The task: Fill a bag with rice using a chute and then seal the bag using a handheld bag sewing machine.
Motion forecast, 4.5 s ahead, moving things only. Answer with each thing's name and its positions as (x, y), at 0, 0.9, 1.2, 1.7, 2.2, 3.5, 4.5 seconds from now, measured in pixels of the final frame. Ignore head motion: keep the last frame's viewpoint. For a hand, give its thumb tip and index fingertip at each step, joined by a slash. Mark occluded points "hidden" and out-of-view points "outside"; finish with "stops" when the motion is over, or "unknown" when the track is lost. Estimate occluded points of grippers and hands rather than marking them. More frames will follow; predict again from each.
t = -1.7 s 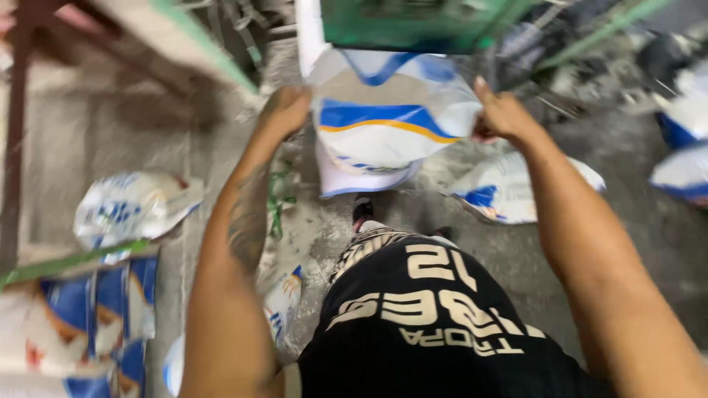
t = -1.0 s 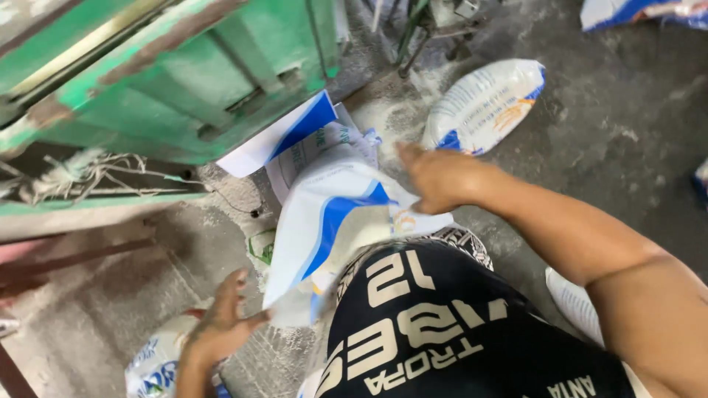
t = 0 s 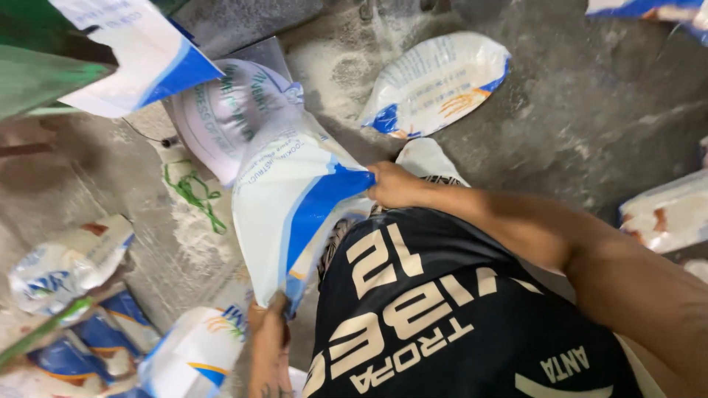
white and blue rice bag: (297, 205) (357, 151) (373, 131) (363, 127) (315, 164) (330, 158) (300, 141)
handheld bag sewing machine: outside outside outside outside outside outside (195, 272)
left hand: (285, 294)/(281, 283) (325, 196)/(327, 195) (327, 172)/(327, 171) (285, 143)/(280, 147) (345, 124)/(364, 121) (347, 158)/(348, 153) (311, 143)/(314, 142)
right hand: (368, 191)/(360, 182) (411, 144)/(415, 141) (443, 110)/(447, 100) (456, 93)/(452, 83) (391, 140)/(369, 112) (333, 63)/(292, 47) (404, 147)/(394, 120)

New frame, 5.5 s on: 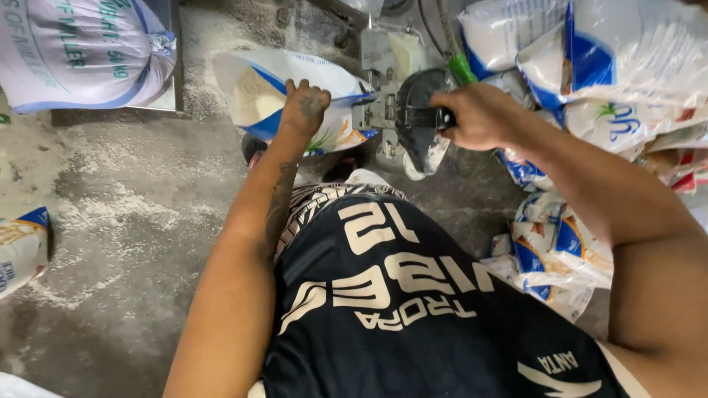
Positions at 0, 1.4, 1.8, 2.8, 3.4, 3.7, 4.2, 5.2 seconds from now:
white and blue rice bag: (301, 99) (334, 105) (326, 120) (374, 129) (359, 137) (352, 124) (357, 120) (342, 102)
handheld bag sewing machine: (412, 111) (410, 117) (392, 119) (321, 105) (394, 86) (502, 104) (510, 96) (519, 103)
left hand: (316, 104)/(321, 104) (308, 89)/(317, 83) (331, 89)/(332, 89) (296, 172)/(289, 161) (329, 106)/(320, 95) (304, 105)/(296, 99) (298, 111)/(287, 98) (376, 118)/(384, 107)
right hand: (439, 134)/(434, 121) (442, 143)/(444, 122) (432, 142)/(432, 117) (335, 85)/(338, 57) (416, 53)/(430, 44) (518, 81)/(526, 74) (545, 103)/(544, 72) (576, 121)/(540, 104)

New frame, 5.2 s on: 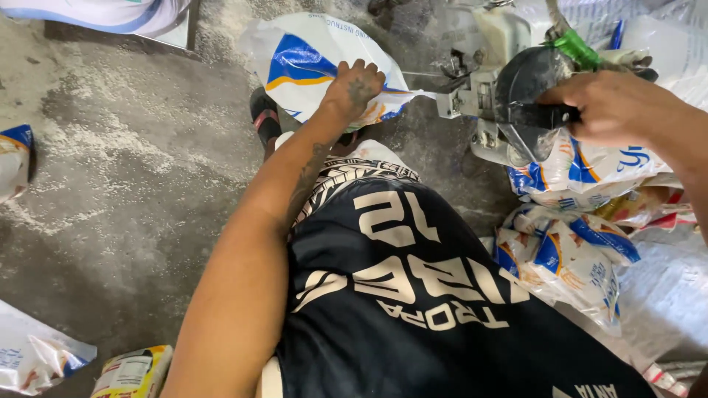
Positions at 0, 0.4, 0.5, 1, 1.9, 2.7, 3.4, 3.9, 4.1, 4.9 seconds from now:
white and blue rice bag: (326, 72) (331, 71) (330, 70) (327, 68) (348, 65) (333, 59) (307, 95) (332, 115) (352, 118) (337, 118)
handheld bag sewing machine: (511, 97) (515, 102) (511, 100) (472, 99) (450, 101) (407, 86) (383, 81) (364, 62) (349, 46) (362, 11)
left hand: (362, 95)/(373, 84) (348, 96)/(361, 83) (348, 94)/(362, 82) (346, 90)/(360, 77) (280, 49)/(290, 40) (289, 50)/(293, 45) (293, 54)/(294, 54) (267, 124)/(265, 115) (288, 120)/(284, 120) (309, 86)/(307, 62)
right hand: (571, 126)/(537, 102) (579, 135)/(539, 112) (563, 130)/(528, 112) (530, 134)/(500, 107) (482, 136)/(483, 109) (433, 108)/(436, 95) (397, 112)/(401, 79) (342, 70)/(347, 39) (312, 55)/(322, 36) (337, 2)/outside

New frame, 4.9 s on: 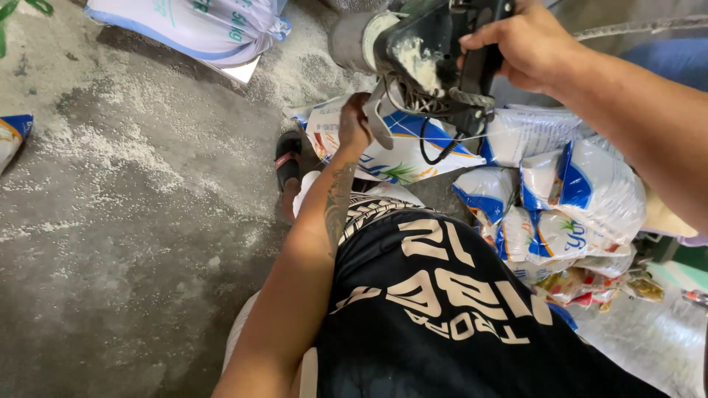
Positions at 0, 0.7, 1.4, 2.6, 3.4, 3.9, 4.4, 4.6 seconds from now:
white and blue rice bag: (387, 144) (369, 139) (373, 140) (333, 93) (327, 154) (417, 268) outside outside
handheld bag sewing machine: (426, 61) (510, 130) (453, 57) outside stops
left hand: (369, 112)/(370, 92) (297, 112)/(306, 103) (297, 154)/(283, 116) (268, 68)/(221, 64) (280, 130)/(275, 127) (401, 228)/(399, 229) (483, 379)/(483, 371) (427, 292)/(422, 283)
right hand: (468, 40)/(468, 18) (546, 130)/(543, 114) (483, 67)/(464, 52) (354, 108)/(361, 145) (290, 183)/(288, 183) (353, 294)/(344, 288) (442, 346)/(437, 344) (381, 254)/(386, 248)

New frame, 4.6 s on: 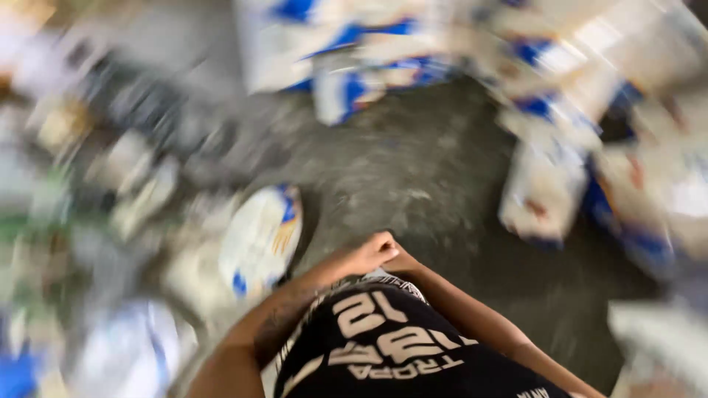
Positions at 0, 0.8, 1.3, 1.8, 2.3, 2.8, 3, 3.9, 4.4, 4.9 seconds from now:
white and blue rice bag: (46, 314) (46, 314) (46, 314) (73, 315) (51, 329) (46, 338) (45, 357) (49, 307) (34, 300) (31, 304)
left hand: (399, 251)/(392, 247) (200, 397)/outside outside outside outside outside outside outside outside outside
right hand: (377, 253)/(375, 245) (167, 283)/(172, 277) (26, 323)/(42, 306) (35, 307)/(45, 302) outside outside outside outside outside outside

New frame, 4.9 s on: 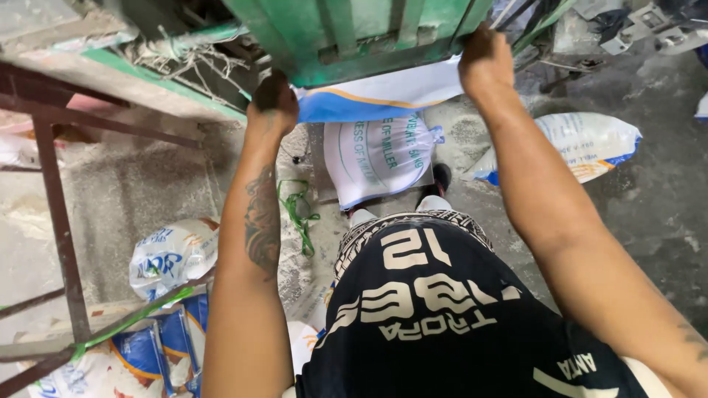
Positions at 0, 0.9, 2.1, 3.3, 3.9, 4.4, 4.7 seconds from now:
white and blue rice bag: (378, 94) (378, 108) (379, 127) (374, 129) (373, 133) stops
green chute lever handle: hidden hidden outside (570, 4) outside outside (584, 17)
left hand: (287, 88)/(283, 79) (316, 136)/(303, 120) (424, 147)/(386, 151) (425, 151)/(405, 148) (424, 163)/(399, 178) stops
right hand: (477, 35)/(472, 31) (451, 110)/(466, 86) outside outside/(555, 8) outside outside/(540, 3) (546, 21)/(554, 34)

